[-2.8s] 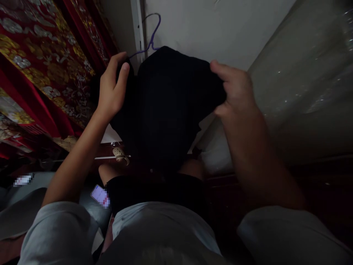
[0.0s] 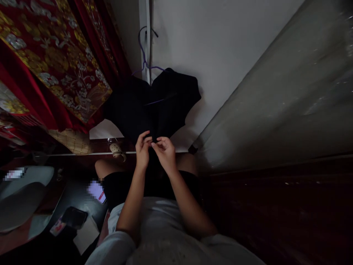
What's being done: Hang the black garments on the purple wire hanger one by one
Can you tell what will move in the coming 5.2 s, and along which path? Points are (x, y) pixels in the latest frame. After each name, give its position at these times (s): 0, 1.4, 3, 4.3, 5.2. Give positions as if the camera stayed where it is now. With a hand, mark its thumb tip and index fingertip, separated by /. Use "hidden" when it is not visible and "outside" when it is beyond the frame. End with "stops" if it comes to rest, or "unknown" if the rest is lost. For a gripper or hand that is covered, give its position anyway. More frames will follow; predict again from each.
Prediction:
black zip-up top: (153, 118) (152, 117) (151, 111) (148, 138) (153, 117)
left hand: (152, 141)/(149, 133) (155, 144)/(155, 144) (135, 117)/(134, 113) (124, 140)/(120, 144) (118, 85)/(118, 87)
right hand: (153, 142)/(157, 140) (155, 116)/(153, 124) (153, 115)/(156, 119) (158, 101)/(160, 102) (187, 87)/(190, 79)

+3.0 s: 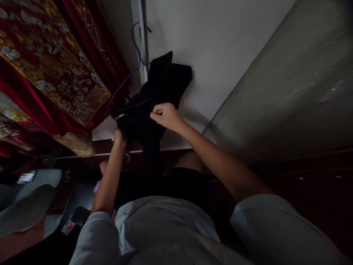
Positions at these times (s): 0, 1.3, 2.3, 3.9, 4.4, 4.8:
black zip-up top: (150, 110) (149, 137) (153, 116) (156, 118) (159, 111) (134, 157)
purple wire hanger: (141, 74) (141, 74) (142, 70) (139, 66) (105, 69) (114, 124)
left hand: (134, 117)/(133, 114) (125, 141)/(122, 145) (115, 87)/(115, 89) (115, 87)/(118, 84) (109, 79)/(106, 85) (126, 99)/(125, 102)
right hand: (152, 114)/(156, 118) (157, 99)/(159, 100) (186, 82)/(189, 74) (180, 77)/(172, 87) (200, 39)/(161, 74) (147, 124)/(139, 109)

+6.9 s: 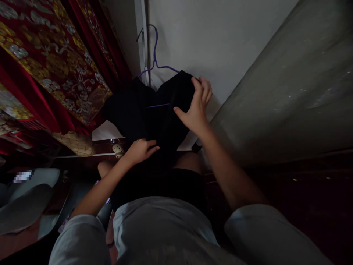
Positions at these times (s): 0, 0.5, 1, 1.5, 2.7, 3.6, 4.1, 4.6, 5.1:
black zip-up top: (154, 121) (156, 122) (157, 119) (157, 114) (153, 109) (169, 115) (155, 145) (155, 150) (153, 136)
left hand: (158, 148)/(154, 150) (161, 153)/(161, 151) (163, 152)/(160, 146) (165, 155)/(166, 153) (116, 71)/(118, 76) (118, 120)/(121, 118) (139, 129)/(139, 131) (151, 127)/(152, 123) (137, 138)/(133, 140)
right hand: (174, 109)/(188, 85) (158, 144)/(163, 152) (163, 141)/(167, 154) (163, 106)/(166, 117) (155, 114)/(157, 121) (159, 137)/(159, 146) (165, 135)/(165, 140) (153, 140)/(154, 142) (157, 98)/(158, 102)

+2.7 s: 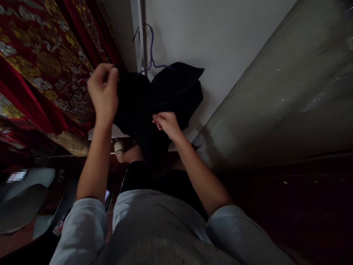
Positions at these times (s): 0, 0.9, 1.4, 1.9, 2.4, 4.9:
black zip-up top: (149, 109) (166, 116) (151, 146) (151, 151) (149, 136) (162, 122)
purple wire hanger: (152, 71) (152, 71) (152, 71) (152, 71) (152, 71) (145, 69)
left hand: (110, 69)/(113, 75) (114, 120)/(117, 118) (134, 130)/(134, 132) (146, 128)/(148, 124) (133, 138)/(129, 140) (127, 83)/(130, 80)
right hand: (152, 114)/(153, 121) (154, 138)/(155, 146) (160, 136)/(161, 141) (148, 141)/(150, 143) (154, 98)/(155, 102) unknown

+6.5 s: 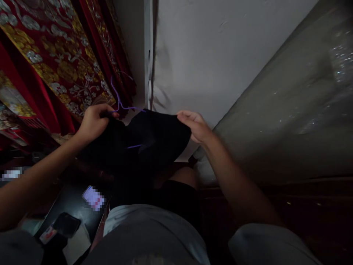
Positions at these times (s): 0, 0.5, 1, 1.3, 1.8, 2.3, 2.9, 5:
black zip-up top: (138, 151) (147, 120) (152, 132) (151, 123) (152, 124) (152, 123) (148, 124) (157, 155)
purple wire hanger: (122, 112) (138, 68) (145, 81) (149, 90) stops
left hand: (111, 117)/(116, 114) (142, 131)/(145, 116) (147, 144)/(146, 145) (159, 149)/(156, 144) (149, 153)/(145, 148) (154, 152)/(149, 149) (165, 147)/(164, 146) unknown
right hand: (175, 112)/(174, 118) (198, 64)/(186, 77) unknown

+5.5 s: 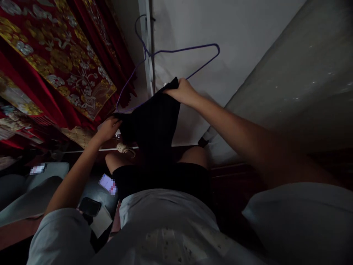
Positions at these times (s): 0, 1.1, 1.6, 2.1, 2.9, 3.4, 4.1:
black zip-up top: (154, 127) (158, 114) (170, 105) (166, 103) (156, 110) (130, 159) (160, 116)
purple wire hanger: (157, 66) (149, 64) (148, 57) (146, 58) (112, 66) (137, 98) (152, 60)
left hand: (122, 123)/(119, 128) (122, 82)/(126, 82) (135, 73)/(134, 76) (125, 73)/(123, 72) (123, 62)/(122, 63) (163, 83)/(172, 75) (149, 114)/(159, 97)
right hand: (163, 93)/(169, 94) (185, 76)/(190, 67) (198, 53)/(191, 66) (248, 28)/(204, 45) (228, 24)/(160, 58) (152, 107)/(143, 89) (178, 86)/(182, 51)

